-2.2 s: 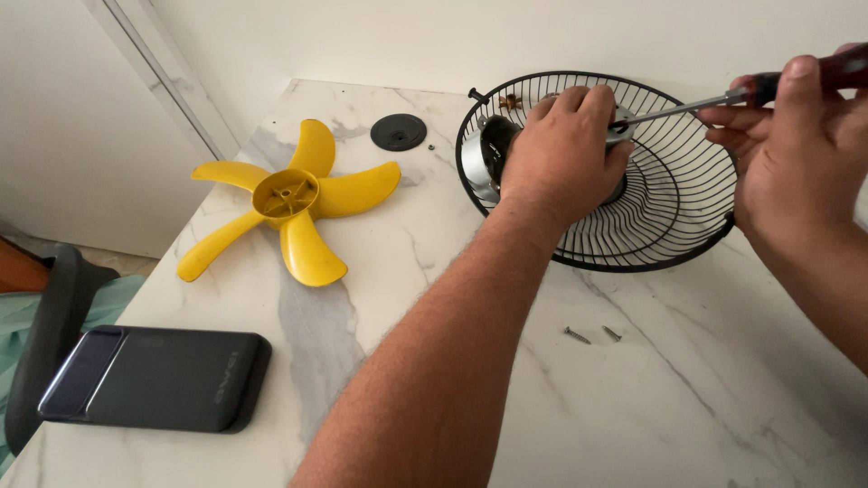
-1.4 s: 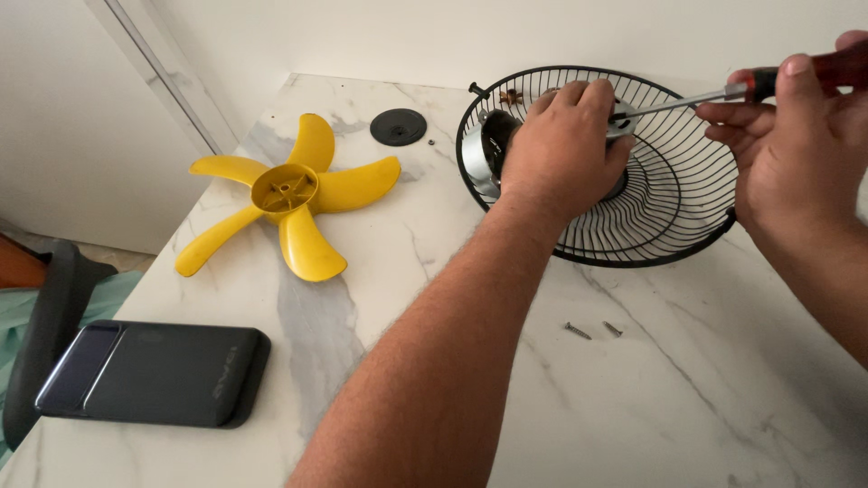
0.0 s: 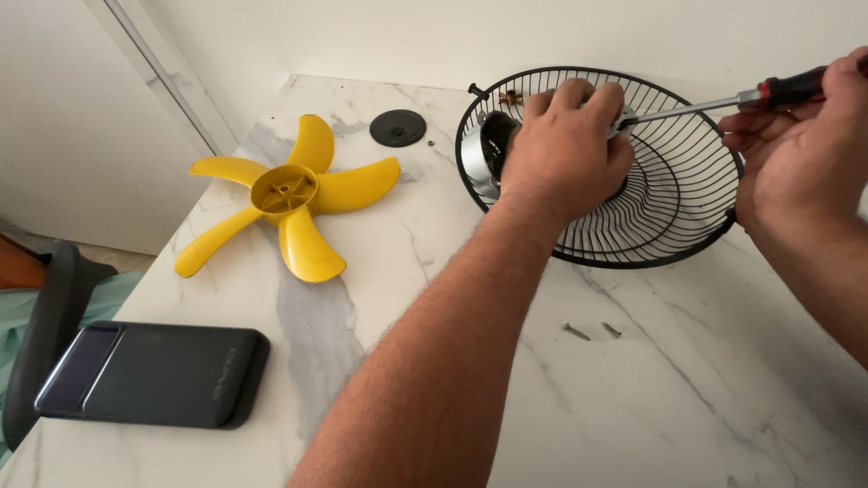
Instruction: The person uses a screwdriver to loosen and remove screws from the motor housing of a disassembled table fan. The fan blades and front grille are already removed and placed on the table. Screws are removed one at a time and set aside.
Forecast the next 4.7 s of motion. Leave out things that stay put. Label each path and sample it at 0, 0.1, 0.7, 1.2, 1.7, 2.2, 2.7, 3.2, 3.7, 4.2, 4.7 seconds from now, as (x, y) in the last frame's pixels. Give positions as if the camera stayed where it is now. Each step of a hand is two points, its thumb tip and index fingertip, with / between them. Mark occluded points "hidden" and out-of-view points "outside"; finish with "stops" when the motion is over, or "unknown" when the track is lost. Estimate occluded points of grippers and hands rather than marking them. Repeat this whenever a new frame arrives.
red and black screwdriver: (773, 91) (775, 91) (769, 90) (780, 91) (774, 104) (760, 102) (758, 101) (754, 102) (765, 96) (766, 97) (756, 103)
left hand: (618, 141)/(613, 107) (620, 139)/(613, 102) (621, 138)/(615, 104) (621, 142)/(614, 105) (638, 131)/(609, 91) (630, 129)/(606, 93) (624, 132)/(608, 96) (636, 136)/(610, 104) (644, 130)/(611, 93) (629, 151)/(608, 95) (599, 172)/(610, 99)
right hand: (840, 94)/(766, 114) (846, 94)/(767, 114) (846, 91)/(764, 111) (853, 94)/(774, 117) (847, 89)/(785, 105) (820, 86)/(808, 81) (816, 85)/(807, 79) (808, 85)/(803, 78) (830, 81)/(816, 75) (829, 84)/(805, 91) (815, 75)/(800, 80)

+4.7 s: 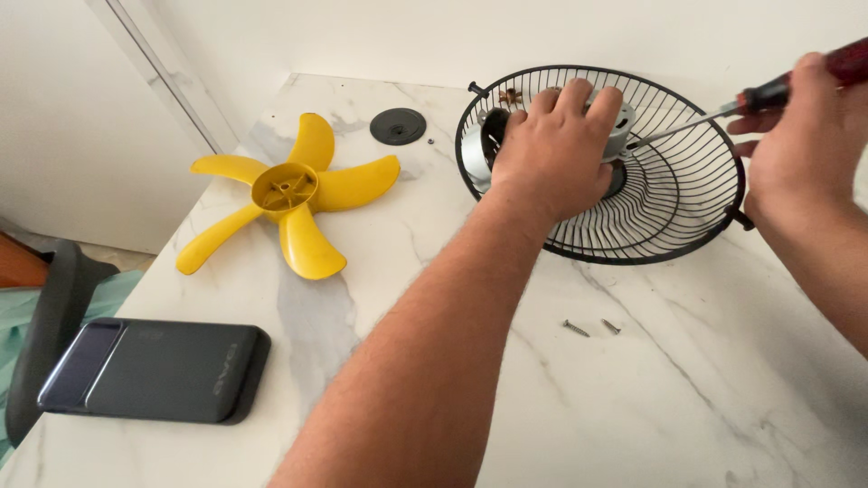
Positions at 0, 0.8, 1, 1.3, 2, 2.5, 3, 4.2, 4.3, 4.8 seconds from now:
red and black screwdriver: (754, 100) (726, 95) (725, 100) stops
right hand: (813, 72)/(798, 78) (740, 95)/(774, 67) (730, 83)/(769, 71) (740, 100)/(767, 68) (722, 89)/(761, 74) (724, 96)/(757, 69) (721, 98)/(754, 71) (719, 94)/(755, 70) (717, 86)/(749, 73) (719, 93)/(754, 66)

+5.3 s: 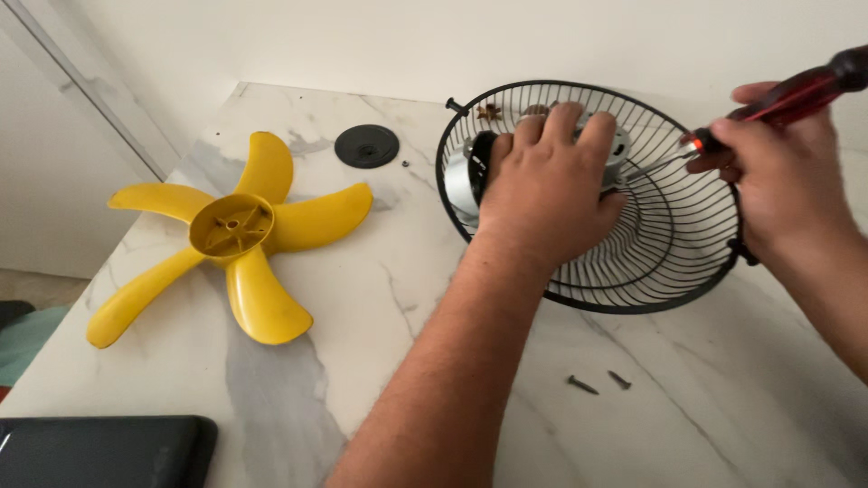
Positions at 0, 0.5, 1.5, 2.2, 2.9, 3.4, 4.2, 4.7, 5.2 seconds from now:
red and black screwdriver: (726, 130) (729, 129) (726, 141) (717, 130) (718, 132) (714, 135) (722, 141) (717, 131) (702, 140)
left hand: (613, 203)/(602, 132) (618, 203)/(603, 131) (620, 203)/(606, 129) (616, 200)/(604, 127) (619, 202)/(607, 124) (617, 201)/(609, 125) (621, 199)/(613, 117) (619, 199)/(615, 113) (602, 203)/(617, 123)
right hand: (729, 125)/(747, 97) (732, 129)/(749, 98) (732, 131)/(758, 97) (726, 130)/(750, 95) (728, 123)/(748, 99) (731, 131)/(748, 101) (747, 134)/(752, 105) (744, 136)/(757, 96) (701, 136)/(685, 141)

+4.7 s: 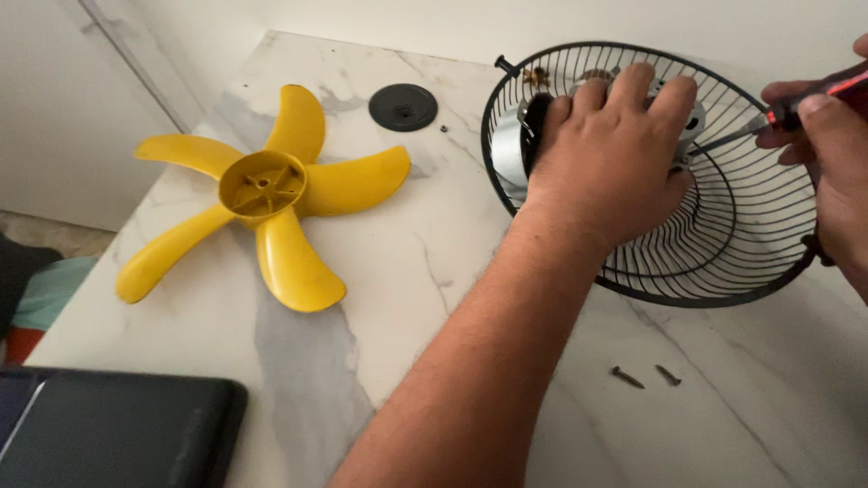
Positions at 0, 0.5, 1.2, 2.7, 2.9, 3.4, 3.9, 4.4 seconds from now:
red and black screwdriver: (792, 110) (765, 121) hidden (769, 112) (762, 110) (769, 112) stops
left hand: (678, 182)/(686, 84) (657, 184)/(685, 95) (656, 225)/(688, 107) (658, 249)/(696, 112) stops
right hand: (824, 117)/(846, 70) (765, 116)/(744, 121) unknown

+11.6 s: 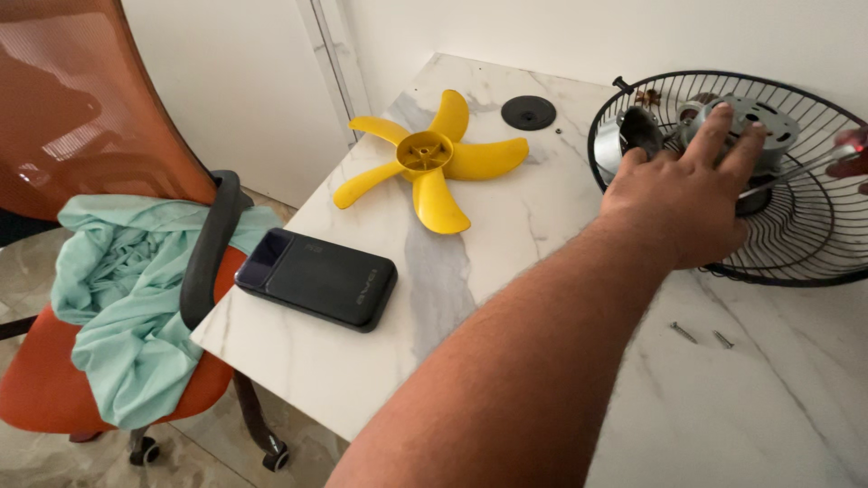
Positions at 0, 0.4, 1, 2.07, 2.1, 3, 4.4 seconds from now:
red and black screwdriver: hidden hidden (850, 139) outside outside (847, 142) (867, 133)
left hand: (741, 221)/(757, 125) (741, 223)/(758, 127) (735, 220)/(757, 124) (724, 197)/(735, 129) (724, 195)/(736, 129) (725, 194)/(736, 130) (722, 196)/(741, 123)

